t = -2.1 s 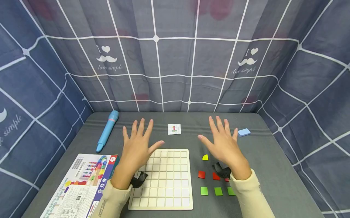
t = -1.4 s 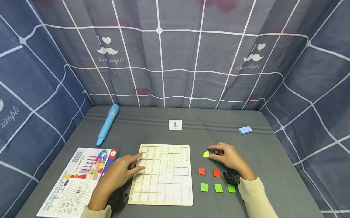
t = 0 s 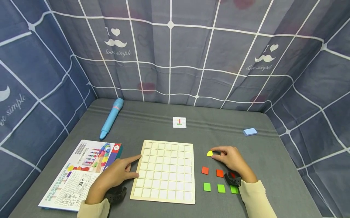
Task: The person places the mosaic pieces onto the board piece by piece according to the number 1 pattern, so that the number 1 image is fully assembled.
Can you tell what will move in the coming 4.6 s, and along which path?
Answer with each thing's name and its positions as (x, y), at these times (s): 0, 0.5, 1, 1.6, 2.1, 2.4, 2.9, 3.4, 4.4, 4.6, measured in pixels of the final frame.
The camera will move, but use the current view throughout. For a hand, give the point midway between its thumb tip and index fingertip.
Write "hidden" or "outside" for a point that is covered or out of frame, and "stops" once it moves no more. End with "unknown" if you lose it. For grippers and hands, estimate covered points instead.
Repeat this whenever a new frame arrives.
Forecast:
yellow quarter-circle tile: (210, 153) (208, 151) (196, 146) (182, 144) (174, 145) (168, 146) (162, 149) (161, 151) stops
right hand: (211, 156) (209, 153) (196, 148) (182, 147) (173, 147) (168, 147) (161, 151) (159, 153) stops

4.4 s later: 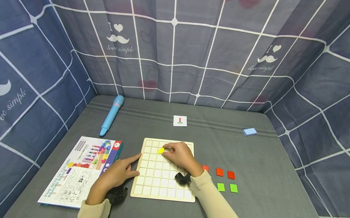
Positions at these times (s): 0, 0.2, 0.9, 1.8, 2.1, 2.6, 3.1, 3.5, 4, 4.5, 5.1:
right hand: (160, 153) (160, 152) (163, 151) (201, 159) (208, 170) (208, 173) (208, 174) (207, 173) (206, 172) (206, 172) (202, 171)

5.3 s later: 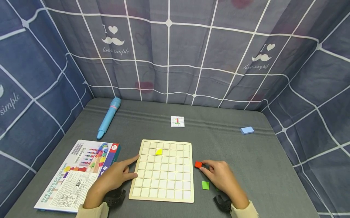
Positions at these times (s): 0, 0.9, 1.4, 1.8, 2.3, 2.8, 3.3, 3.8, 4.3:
red square tile: (198, 165) (189, 157) (180, 156) (178, 155) (169, 155) (166, 153) stops
right hand: (199, 168) (189, 160) (181, 158) (179, 157) (171, 157) (168, 155) (167, 153) (170, 154) (180, 158)

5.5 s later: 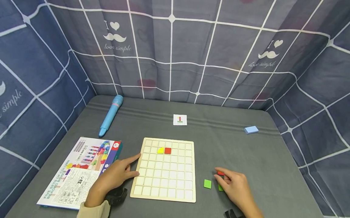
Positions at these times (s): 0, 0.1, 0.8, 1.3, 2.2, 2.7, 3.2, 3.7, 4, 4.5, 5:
red square tile: (220, 173) (220, 173) (220, 173) (220, 173) (220, 172) (221, 172) (221, 171) (218, 169) (211, 165) (199, 163) (192, 163)
right hand: (214, 175) (221, 175) (224, 175) (223, 176) (222, 176) (223, 177) (223, 176) (219, 174) (213, 169) (200, 166) (192, 166)

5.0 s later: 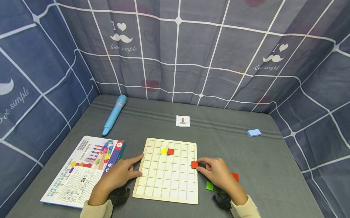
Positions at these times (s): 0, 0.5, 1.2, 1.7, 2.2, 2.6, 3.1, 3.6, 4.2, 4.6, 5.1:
red square tile: (195, 165) (190, 164) (183, 162) (174, 160) (170, 159) stops
right hand: (195, 167) (190, 167) (184, 165) (174, 163) (171, 161) (170, 160) (170, 161) (170, 161) (178, 162) (194, 165) (224, 172)

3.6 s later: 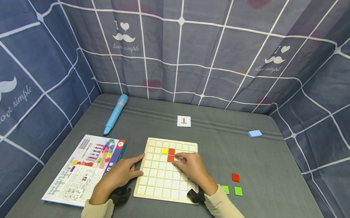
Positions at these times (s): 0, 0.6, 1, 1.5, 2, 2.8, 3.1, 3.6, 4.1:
right hand: (171, 161) (179, 162) (195, 165) (225, 172) (239, 178) (237, 180) (237, 180) (237, 180) (233, 180)

